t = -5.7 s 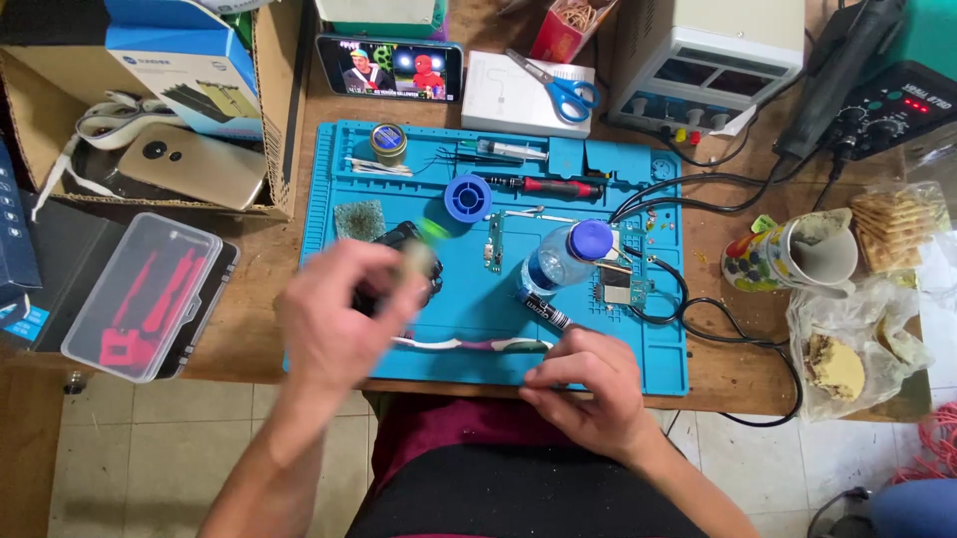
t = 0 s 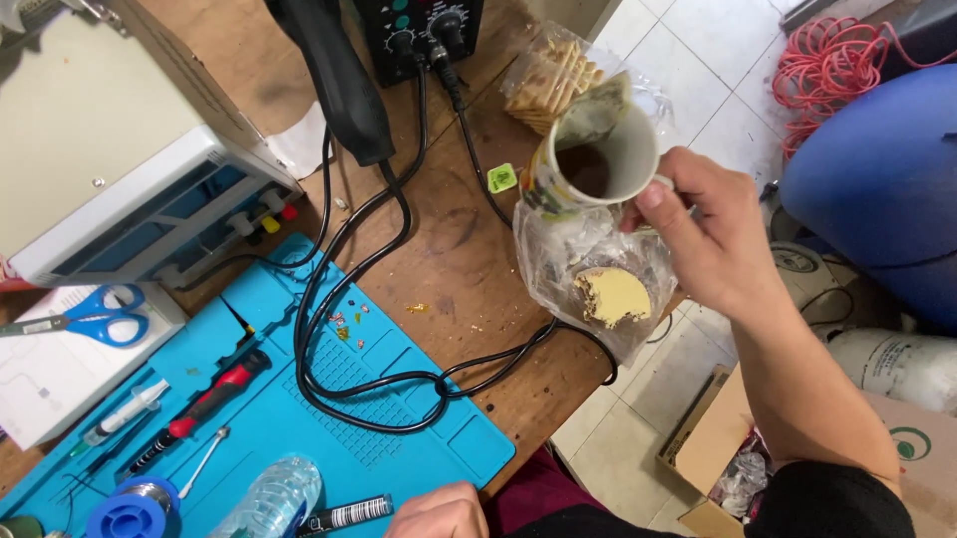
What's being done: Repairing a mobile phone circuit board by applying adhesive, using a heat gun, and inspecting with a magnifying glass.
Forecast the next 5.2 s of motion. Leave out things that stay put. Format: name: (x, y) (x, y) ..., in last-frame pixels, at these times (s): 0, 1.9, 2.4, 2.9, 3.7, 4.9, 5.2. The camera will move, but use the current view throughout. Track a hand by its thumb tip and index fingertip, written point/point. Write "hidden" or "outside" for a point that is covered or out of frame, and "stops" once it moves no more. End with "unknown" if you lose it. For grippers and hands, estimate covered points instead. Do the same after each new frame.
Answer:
patterned mug with tea bag: (592, 158) (532, 197) stops
black heat gun: (338, 75) (275, 10) (288, 20) (402, 118) (628, 522) outside outside
right hand: (641, 187)/(628, 211) (288, 167)/(349, 77) (249, 121)/(320, 111) (365, 238)/(394, 217) outside outside outside

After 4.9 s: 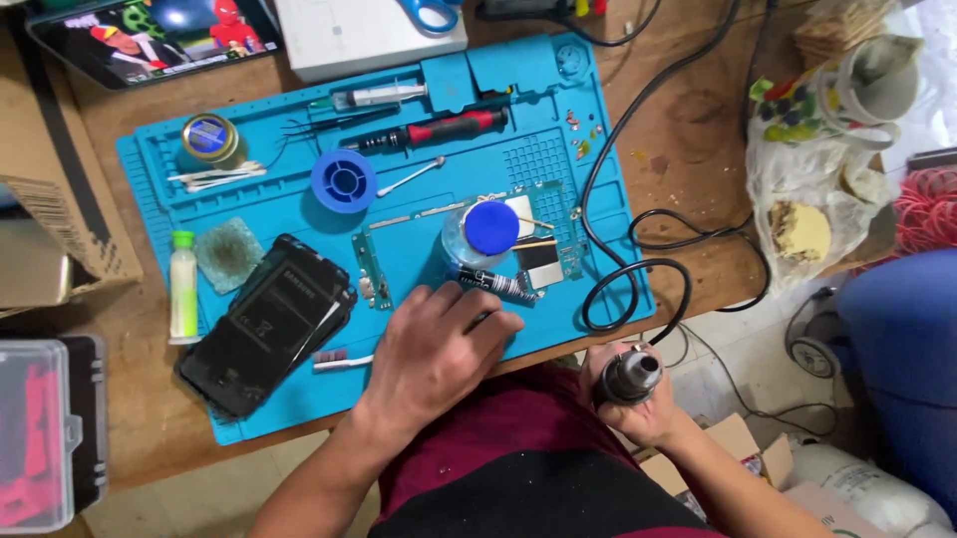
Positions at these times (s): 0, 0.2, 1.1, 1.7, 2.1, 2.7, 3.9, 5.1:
black heat gun: (628, 377) (629, 373) (615, 425) (608, 395) (593, 387) (585, 397) (627, 448) (707, 448)
black solder wire tube: (495, 282) (495, 282) (507, 317) (437, 295) (427, 297) (408, 300) stops
clear bottle with blue cap: (480, 238) (480, 238) (480, 238) (480, 238) (494, 236) (540, 281) (541, 303) (556, 313)
green phone circuit board: (528, 239) (528, 239) (528, 239) (528, 239) (547, 236) (591, 291) (603, 315) (619, 334)
white and purple toothbrush: (356, 360) (356, 360) (356, 360) (288, 419) (352, 384) stops
left hand: (510, 325)/(510, 326) (509, 323)/(514, 326) (527, 337)/(509, 322) (458, 316)/(441, 298) (533, 294)/(458, 216) (567, 325)/(534, 265) (543, 332)/(505, 266) (382, 157)/(358, 110)
right hand: (601, 419)/(593, 396) (592, 413)/(583, 387) (578, 457)/(576, 423) (610, 438)/(579, 412) (591, 428)/(565, 404) (577, 420)/(560, 378) (611, 497)/(574, 443) (685, 484)/(647, 431)

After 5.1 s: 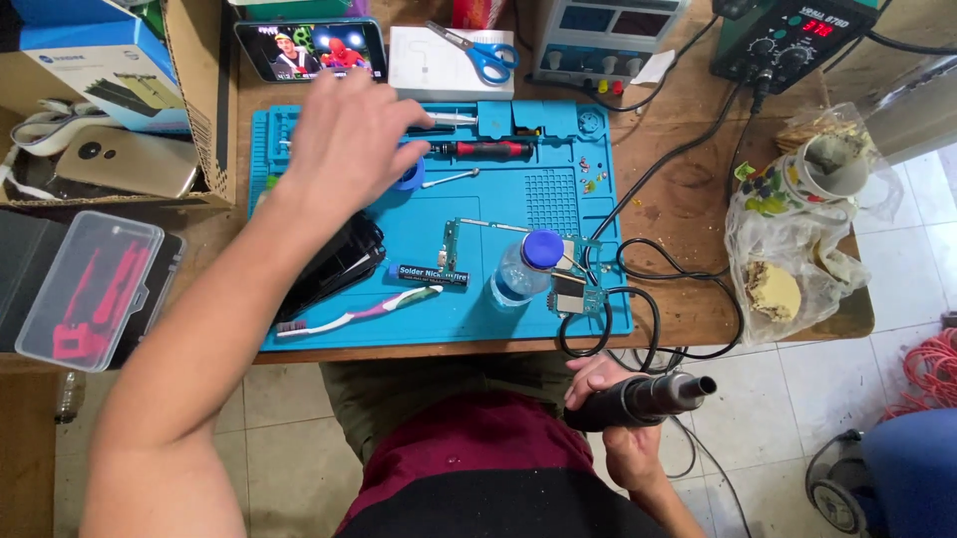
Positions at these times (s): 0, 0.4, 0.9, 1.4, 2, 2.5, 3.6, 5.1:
black heat gun: (636, 402) (644, 393) (613, 391) (537, 391) (527, 362) (527, 356) (522, 361) (521, 362)
black tweezers: (428, 130) (439, 127) (403, 76) (255, 372) (462, 367) (446, 329) (508, 324) (509, 323)
left hand: (429, 147)/(421, 114) (436, 114)/(419, 117) (396, 84)/(390, 79) (243, 389)/(232, 361) (420, 349)/(421, 341) (421, 336)/(453, 322) (502, 335)/(504, 313) (503, 333)/(504, 311)
right hand: (611, 427)/(589, 387) (624, 418)/(597, 384) (592, 409)/(586, 383) (526, 414)/(516, 395) (518, 396)/(511, 369) stops

